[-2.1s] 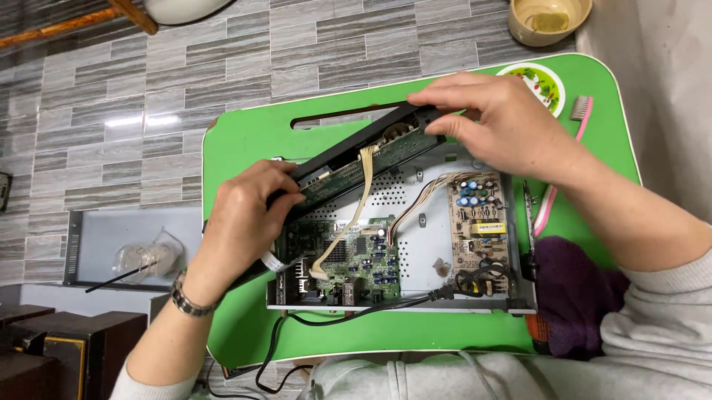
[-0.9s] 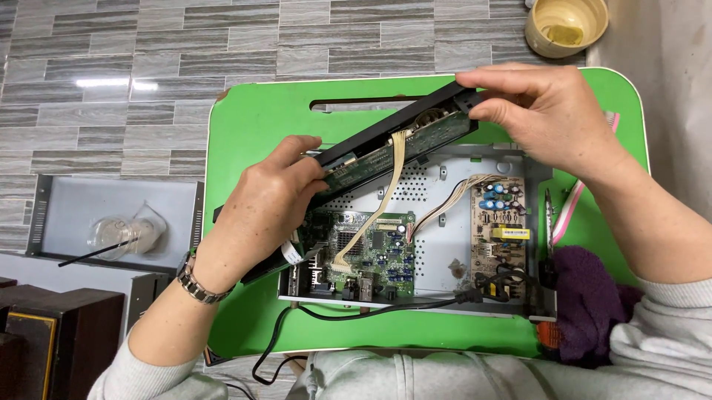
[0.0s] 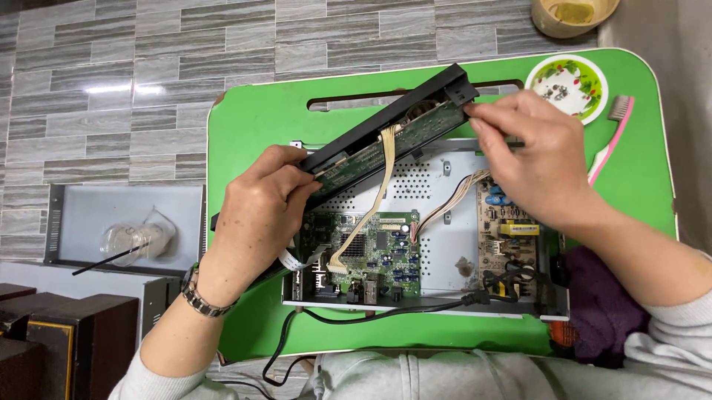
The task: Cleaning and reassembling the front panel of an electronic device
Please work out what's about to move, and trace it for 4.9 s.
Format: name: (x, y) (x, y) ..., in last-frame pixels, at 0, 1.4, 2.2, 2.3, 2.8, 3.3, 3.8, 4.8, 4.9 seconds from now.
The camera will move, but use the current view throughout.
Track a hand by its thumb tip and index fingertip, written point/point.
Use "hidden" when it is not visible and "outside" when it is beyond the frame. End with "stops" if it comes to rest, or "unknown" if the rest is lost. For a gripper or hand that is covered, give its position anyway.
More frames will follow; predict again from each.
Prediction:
left hand: (313, 184)/(311, 184) (322, 180)/(321, 154) (333, 194)/(327, 146) (329, 187)/(328, 147) (333, 188)/(337, 138) (309, 195)/(314, 131) (292, 205)/(296, 157) (279, 203)/(277, 200) (282, 200)/(284, 196)
right hand: (475, 121)/(470, 109) (456, 121)/(475, 95) (445, 96)/(447, 74) (443, 97)/(448, 77) (450, 113)/(442, 78) (448, 113)/(449, 104) (453, 112)/(451, 95) (461, 98)/(471, 74) (461, 98)/(469, 78)

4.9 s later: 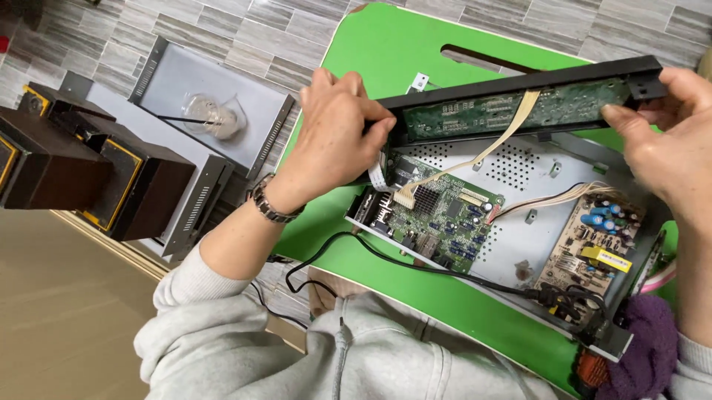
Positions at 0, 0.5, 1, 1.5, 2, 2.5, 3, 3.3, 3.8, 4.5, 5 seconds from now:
black plastic front panel: (487, 90) (485, 87) (485, 92) (470, 98) (468, 107) (465, 101) (472, 95) (472, 92) (463, 126) (476, 96) (473, 96)
display circuit board with ribbon cable: (514, 111) (510, 110) (517, 116) (509, 128) (508, 137) (497, 135) (490, 130) (487, 125) (471, 99) (493, 131) (499, 125)
left hand: (392, 120)/(392, 118) (387, 127)/(401, 131) (427, 139)/(406, 139) (419, 161)/(405, 154) (405, 168)/(396, 169) (401, 161)/(408, 150) (393, 146)/(403, 137) (388, 142)/(400, 131) (369, 144)/(376, 131) (392, 145)/(403, 136) (398, 141)/(410, 131)
right hand: (608, 104)/(632, 85) (604, 103)/(619, 78) (607, 106)/(618, 82) (601, 113)/(597, 94) (607, 108)/(594, 91) (612, 106)/(600, 76) (608, 103)/(599, 71) (604, 103)/(597, 72) (602, 101)/(599, 68) (605, 99)/(599, 69) (607, 103)/(597, 75)

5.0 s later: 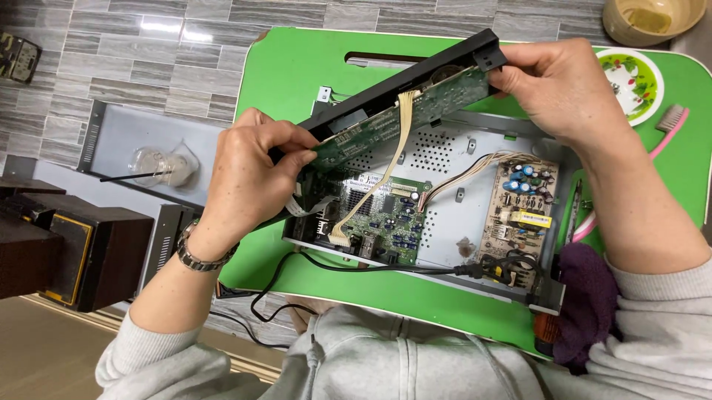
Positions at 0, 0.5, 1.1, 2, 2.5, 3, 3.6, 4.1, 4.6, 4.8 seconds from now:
black plastic front panel: (369, 98) (376, 94) (371, 110) (374, 114) (374, 101) (369, 101) (370, 104) (367, 96) (375, 97) (374, 96)
display circuit board with ribbon cable: (400, 119) (400, 115) (409, 125) (411, 134) (401, 118) (403, 114) (403, 115) (396, 114) (406, 114) (405, 113)
left hand: (310, 155)/(318, 144) (313, 156)/(298, 144) (308, 155)/(301, 180) (306, 174)/(314, 191) (301, 141)/(300, 162) (312, 140)/(299, 161) (302, 144)/(299, 165) (305, 138)/(294, 130) (320, 155)/(312, 122) (322, 152)/(312, 116)
right hand: (493, 76)/(476, 54) (498, 72)/(487, 59) (495, 85)/(486, 63) (499, 90)/(487, 61) (492, 88)/(483, 61) (486, 85)/(477, 53) (488, 87)/(482, 61) (480, 79)/(477, 66) (487, 75)/(489, 71) (488, 73)/(487, 69)

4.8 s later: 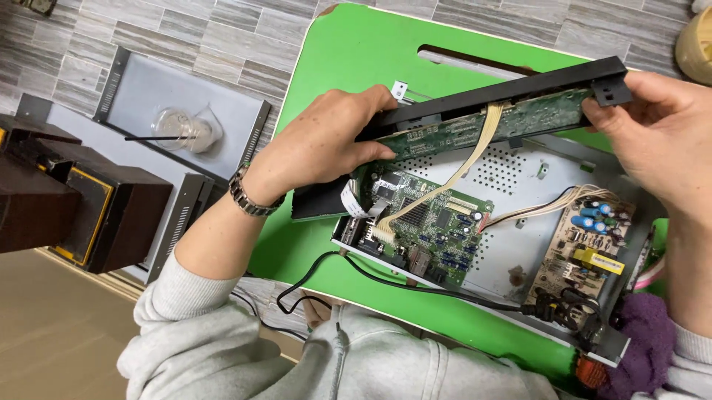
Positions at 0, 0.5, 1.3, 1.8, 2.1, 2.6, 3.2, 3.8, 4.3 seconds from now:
black plastic front panel: (456, 103) (475, 133) (469, 150) (461, 144) (457, 149) (459, 149) (459, 156) (460, 150) (454, 154)
display circuit board with ribbon cable: (487, 128) (506, 155) (488, 171) (485, 180) (490, 187) (493, 185) (494, 192) (489, 177) (566, 190)
left hand: (390, 156)/(388, 117) (406, 171)/(419, 131) (416, 176)/(423, 146) (390, 164)/(425, 130) (374, 167)/(419, 134) (374, 170)/(417, 138) (363, 172)/(422, 147) (373, 160)/(430, 139) (377, 160)/(432, 141)
right hand: (586, 98)/(586, 93) (612, 151)/(612, 118) (492, 194)/(504, 180) (488, 177)/(502, 178) (501, 198)/(499, 195) (500, 205)/(493, 197) (497, 216)/(494, 211) (498, 181)/(498, 179) (584, 184)/(592, 170)

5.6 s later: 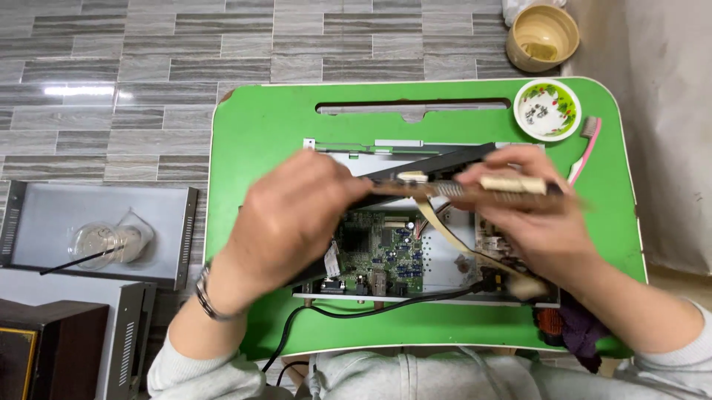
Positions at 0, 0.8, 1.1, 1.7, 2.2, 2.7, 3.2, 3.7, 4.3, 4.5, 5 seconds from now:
display circuit board with ribbon cable: (462, 193) (435, 212) (428, 226) (429, 200) (424, 183) (423, 181) (423, 182) (422, 184) (420, 185) (427, 186) (427, 230)
left hand: (359, 193)/(368, 190) (373, 241)/(371, 237) (362, 255)/(364, 253) (366, 237)/(369, 220) (374, 209)/(370, 208) (375, 205)/(370, 207) (375, 209)/(369, 211) (373, 209)/(367, 212) (372, 209)/(364, 217) (374, 214)/(368, 208) (302, 224)/(301, 189)
right hand: (481, 212)/(489, 170) (532, 231)/(576, 213) (533, 252)/(547, 229) (522, 208)/(522, 208) (516, 174)/(515, 182) (517, 169)/(515, 179) (519, 170)/(518, 181) (520, 170)/(517, 182) (514, 170)/(511, 178) (525, 169)/(519, 177) (516, 186)/(514, 193)

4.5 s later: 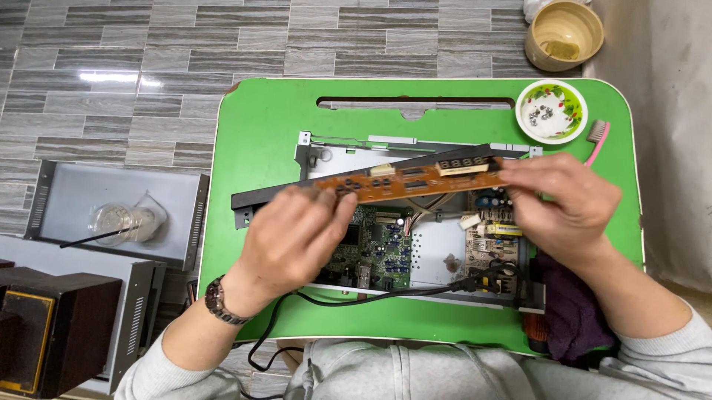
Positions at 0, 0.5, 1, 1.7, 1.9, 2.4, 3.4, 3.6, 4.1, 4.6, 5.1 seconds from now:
black plastic front panel: (356, 170) (362, 179) (362, 181) (362, 176) (362, 178) (361, 177) (390, 181) stops
display circuit board with ribbon cable: (409, 181) (413, 225) (401, 196) (394, 189) (391, 191) (395, 187) (527, 161) (508, 169) (418, 194) (412, 210) (416, 198)
left hand: (352, 206)/(344, 199) (287, 212)/(289, 178) (280, 205)/(286, 184) (326, 200)/(319, 205) (319, 200)/(309, 217) (319, 195)/(323, 202) (435, 172)/(431, 137) (410, 226)/(402, 208) (322, 234)/(336, 242) (316, 249)/(326, 258) (327, 235)/(336, 247)
right hand: (514, 169)/(506, 177) (504, 187)/(500, 193) (484, 179)/(475, 179) (478, 180)/(464, 179) (476, 182)/(459, 176) (484, 181)/(463, 177) (549, 158)/(553, 153) (530, 160)/(527, 157) (489, 189)/(481, 170) (498, 198)/(475, 188) (502, 201)/(474, 194)

